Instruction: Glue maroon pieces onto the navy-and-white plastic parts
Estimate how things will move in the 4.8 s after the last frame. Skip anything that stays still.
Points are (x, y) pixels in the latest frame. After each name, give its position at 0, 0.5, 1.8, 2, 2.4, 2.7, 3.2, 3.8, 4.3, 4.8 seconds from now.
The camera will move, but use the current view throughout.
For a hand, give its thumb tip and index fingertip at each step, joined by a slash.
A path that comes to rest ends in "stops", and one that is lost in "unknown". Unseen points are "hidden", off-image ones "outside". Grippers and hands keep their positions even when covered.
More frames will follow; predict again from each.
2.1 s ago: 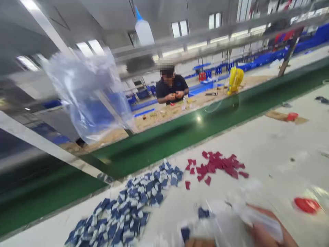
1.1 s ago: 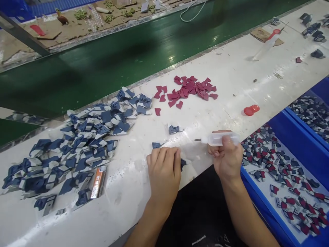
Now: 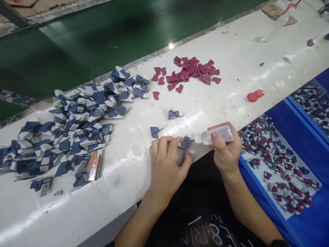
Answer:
translucent glue bottle: (216, 135) (209, 137) (218, 143) (217, 139) (213, 132) (212, 135) (213, 137) (211, 132) (226, 130) (212, 140)
navy-and-white plastic part: (185, 143) (185, 142) (185, 142) (185, 142) (185, 142) (185, 142) (184, 142) (185, 140) (188, 135) (188, 135)
navy-and-white plastic part: (155, 132) (155, 132) (155, 132) (155, 132) (155, 132) (155, 132) (155, 132) (155, 132) (154, 133) (175, 150)
left hand: (183, 150)/(183, 140) (188, 148)/(184, 142) (189, 148)/(185, 142) (188, 148)/(185, 142) (188, 148)/(185, 142) (187, 148)/(184, 142) (187, 147)/(184, 141) (185, 147)/(184, 142) (159, 139)/(153, 127) (174, 154)/(165, 149)
right hand: (211, 132)/(210, 134) (204, 133)/(205, 136) (208, 139)/(211, 140) (208, 135)/(210, 137) (206, 129)/(208, 131) (206, 131)/(207, 133) (208, 132)/(208, 134) (205, 130)/(207, 133) (226, 126)/(219, 129) (207, 137)/(206, 138)

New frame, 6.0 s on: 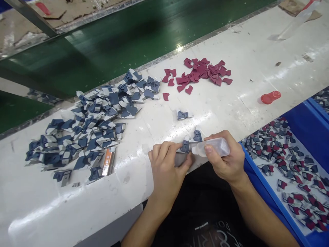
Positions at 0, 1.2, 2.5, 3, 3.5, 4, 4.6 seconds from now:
translucent glue bottle: (212, 148) (210, 143) (228, 141) (216, 150) (217, 154) (222, 156) (219, 147)
navy-and-white plastic part: (184, 147) (184, 146) (183, 138) stops
navy-and-white plastic part: (182, 115) (182, 115) (187, 164) (189, 155) stops
left hand: (187, 152)/(184, 147) (187, 152)/(184, 148) (190, 168)/(186, 164) (194, 159)/(188, 156) stops
right hand: (203, 146)/(207, 145) (201, 140)/(206, 140) (230, 134)/(223, 138) (209, 147)/(210, 149) (207, 153)/(211, 153) (210, 155)/(215, 154) (208, 145)/(214, 145)

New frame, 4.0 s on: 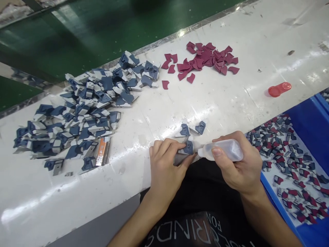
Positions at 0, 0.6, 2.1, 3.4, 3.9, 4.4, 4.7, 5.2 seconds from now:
translucent glue bottle: (223, 150) (219, 140) (236, 117) (157, 101) stops
navy-and-white plastic part: (187, 148) (188, 148) (186, 148) hidden hidden (184, 139) (184, 139) hidden
right hand: (210, 148)/(215, 147) (208, 137)/(214, 137) (229, 121)/(239, 114) (191, 78)/(185, 81) (195, 89)/(187, 86) (219, 110)/(214, 106) (216, 114)/(214, 110) (217, 118)/(221, 115)

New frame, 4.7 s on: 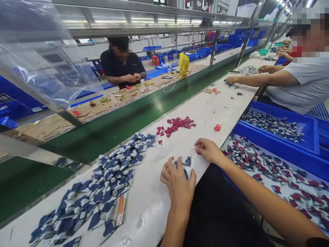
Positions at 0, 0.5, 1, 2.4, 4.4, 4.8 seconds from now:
navy-and-white plastic part: (188, 162) (188, 157) (188, 151) (187, 151) (190, 137) (192, 133)
maroon plastic piece: hidden hidden (191, 147) (188, 147) (194, 133) (194, 131)
left hand: (186, 169)/(180, 158) (187, 160)/(186, 158) (189, 153)/(188, 153) (189, 151)/(188, 153) (189, 134)/(188, 139) (190, 131)/(189, 134)
right hand: (196, 149)/(194, 147) (197, 150)/(198, 148) (187, 144)/(192, 146) (187, 147)/(189, 147) (189, 128)/(191, 139) (193, 130)/(197, 137)

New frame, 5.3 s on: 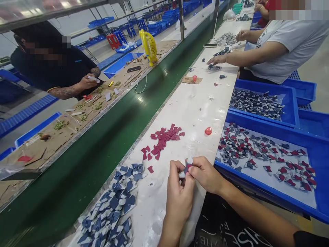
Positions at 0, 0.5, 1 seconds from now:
left hand: (187, 169)/(185, 173) (188, 169)/(187, 171) (190, 171)/(190, 177)

